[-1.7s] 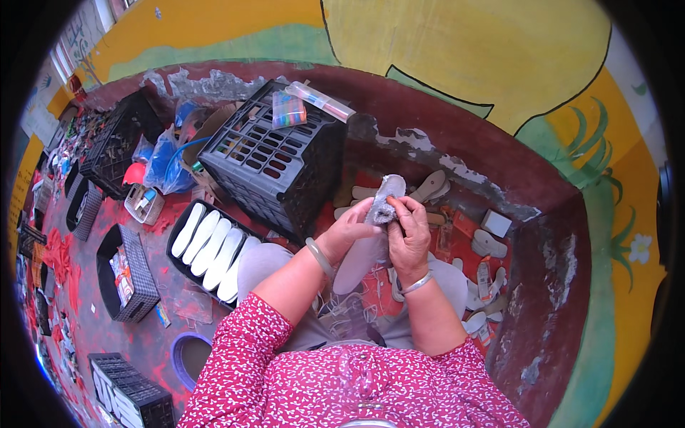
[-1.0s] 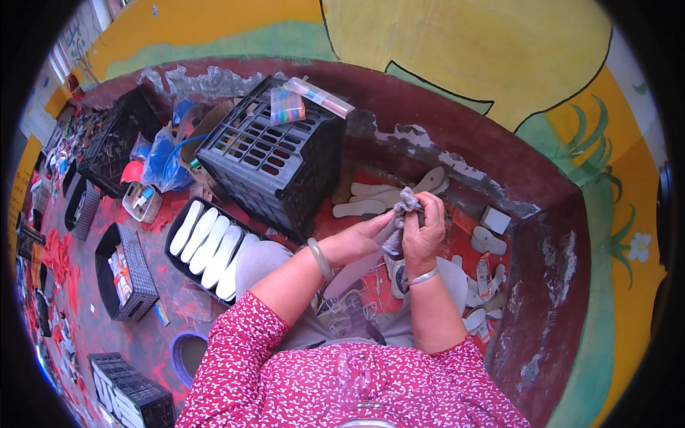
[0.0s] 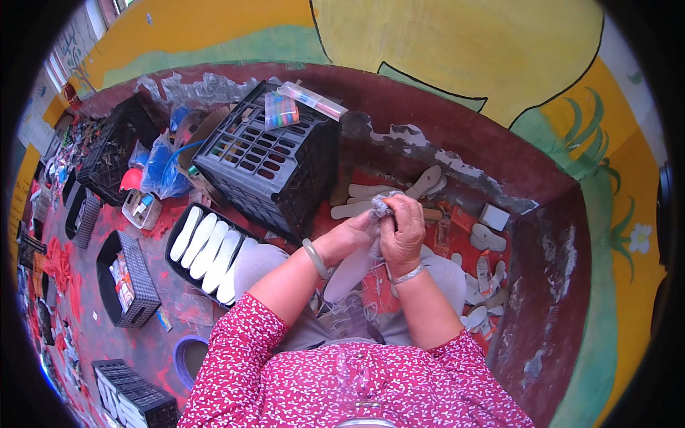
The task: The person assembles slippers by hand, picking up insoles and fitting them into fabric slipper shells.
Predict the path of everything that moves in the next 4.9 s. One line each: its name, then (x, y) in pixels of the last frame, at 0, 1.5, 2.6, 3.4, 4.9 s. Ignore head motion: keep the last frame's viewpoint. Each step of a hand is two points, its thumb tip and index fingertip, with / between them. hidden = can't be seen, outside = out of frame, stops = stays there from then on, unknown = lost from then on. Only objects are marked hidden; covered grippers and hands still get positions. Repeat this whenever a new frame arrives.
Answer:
white insole with grey underside: (355, 263) (319, 197) (323, 223) (180, 243) (210, 251)
grey cleaning rag: (380, 211) (393, 253) (376, 272) (363, 276) (351, 274)
left hand: (372, 244)/(391, 209) (303, 166)/(312, 144) (326, 222)/(329, 208) (172, 245)/(170, 239) (229, 251)/(219, 245)
right hand: (389, 212)/(389, 200) (397, 210)/(380, 222) (364, 236)/(358, 236) (353, 242)/(351, 245) (341, 252)/(341, 257)

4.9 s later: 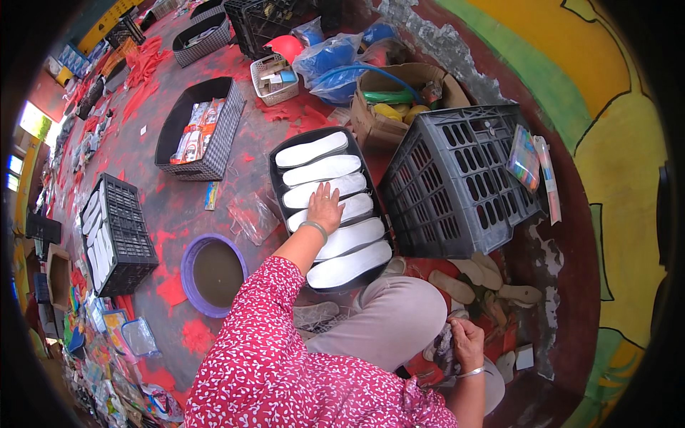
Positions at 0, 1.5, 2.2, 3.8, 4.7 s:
grey cleaning rag: (443, 345) (457, 375) (505, 326) (497, 322) (443, 360)
small bunch of white insoles: (477, 271) (477, 271) (472, 265) (491, 263) (509, 173)
left hand: (342, 206)/(336, 189) (447, 387)/(485, 373) (516, 313)/(494, 319) (503, 329)/(495, 326) (468, 354)/(461, 342)
right hand: (453, 322)/(448, 323) (480, 343)/(470, 330) (468, 276)/(474, 269) (493, 278)/(499, 267) (534, 198)/(530, 178)

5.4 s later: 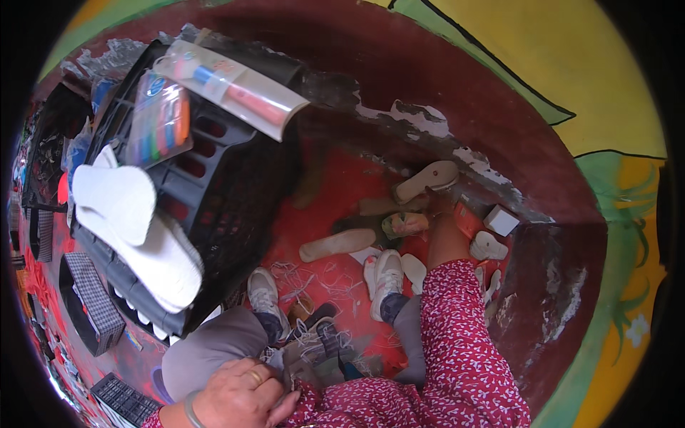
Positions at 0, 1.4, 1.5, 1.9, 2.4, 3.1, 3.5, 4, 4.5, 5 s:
thick stack of white insoles: (427, 181) (317, 179) (320, 182) (401, 217) (505, 400) (106, 201) (107, 193) stops
left hand: (300, 394)/(281, 391) (288, 388)/(272, 386) (288, 398)/(273, 395) (312, 407)/(288, 402) (316, 372)/(300, 356) (320, 371)/(303, 355) (287, 365)/(271, 352) (292, 360)/(271, 356) (312, 338)/(291, 337) (306, 340)/(295, 339)
right hand: (429, 192)/(428, 193) (316, 182)/(322, 178) (319, 184)/(323, 181) (402, 229)/(389, 210) (508, 328)/(490, 273) (124, 196)/(152, 114) (540, 280)/(526, 256) (383, 393)/(386, 394) (405, 346)/(407, 342) (414, 287)/(428, 279)

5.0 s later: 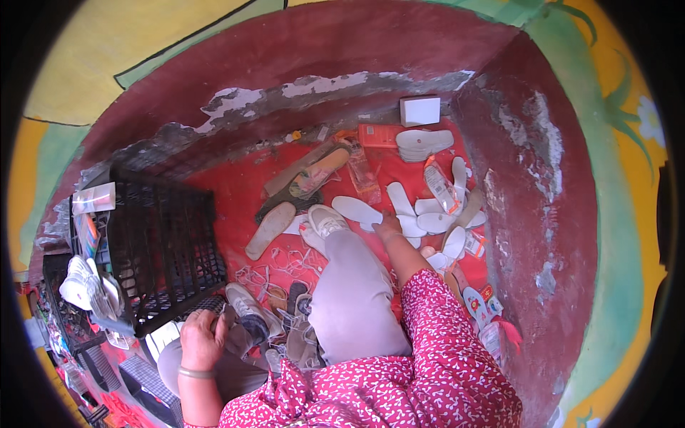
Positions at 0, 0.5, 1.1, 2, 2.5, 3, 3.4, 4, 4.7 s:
single white insole: (360, 212) (370, 235) (381, 225) (403, 213) stops
loose bunch of white insoles: (437, 218) (437, 218) (437, 218) (441, 208) (445, 206) (430, 240) (422, 249) (94, 263) (97, 221)
left hand: (222, 319)/(215, 322) (220, 314)/(214, 318) (218, 313)/(212, 318) (221, 313)/(214, 319) (220, 313)/(213, 319) (223, 315)/(216, 321) (235, 329)/(226, 331) (253, 333)/(249, 328) (251, 331)/(252, 325)
right hand: (373, 226)/(385, 210) (385, 242)/(382, 235) (398, 234)/(403, 225) (445, 207)/(444, 210) (447, 203)/(444, 204) (433, 254)/(428, 243) (433, 276)/(423, 253) (147, 297)/(133, 240) (101, 206)/(107, 202)

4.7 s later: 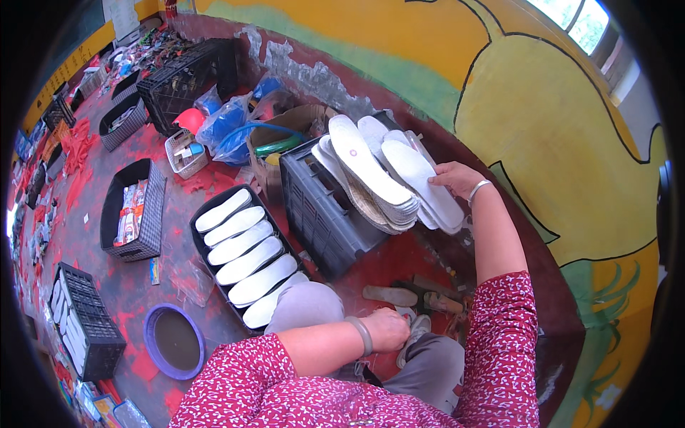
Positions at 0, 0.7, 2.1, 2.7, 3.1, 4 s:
loose bunch of white insoles: (417, 177) (409, 146) (411, 172) stops
insoles in orange-trimmed packet: (477, 368) (477, 368) (477, 368) (460, 340) (457, 342) (453, 342)
left hand: (398, 339)/(394, 336) (398, 339)/(392, 335) (389, 329)/(384, 323) (385, 316)/(380, 310) (389, 319)/(384, 312) (383, 315)/(376, 309)
right hand: (431, 180)/(426, 180) (426, 139)/(415, 134) (441, 369)/(447, 366) (450, 357)/(456, 349) (445, 359)/(450, 356) (475, 343)/(471, 345)

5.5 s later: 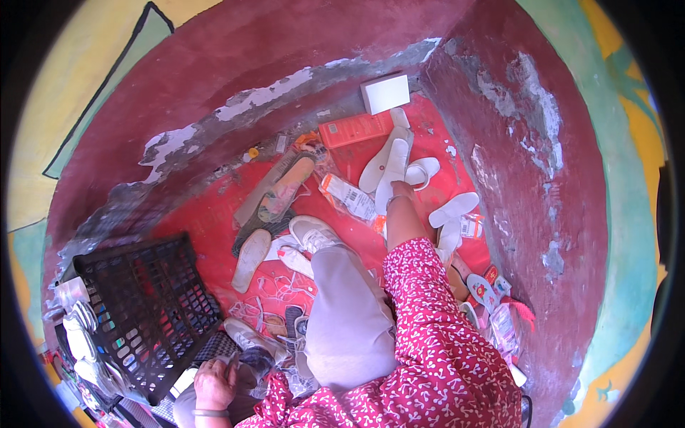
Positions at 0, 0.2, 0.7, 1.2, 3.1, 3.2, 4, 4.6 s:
stack of white insoles with red logo: (389, 164) (385, 160) (388, 160) (398, 241) (448, 236) (448, 236) (470, 220) (476, 213)
right hand: (391, 181)/(396, 185) (393, 175)/(396, 178) (388, 176)/(387, 171) (425, 248)/(423, 237) (449, 241)/(449, 237) (448, 241)/(448, 237) (471, 232)/(474, 225) (477, 230)/(478, 218)

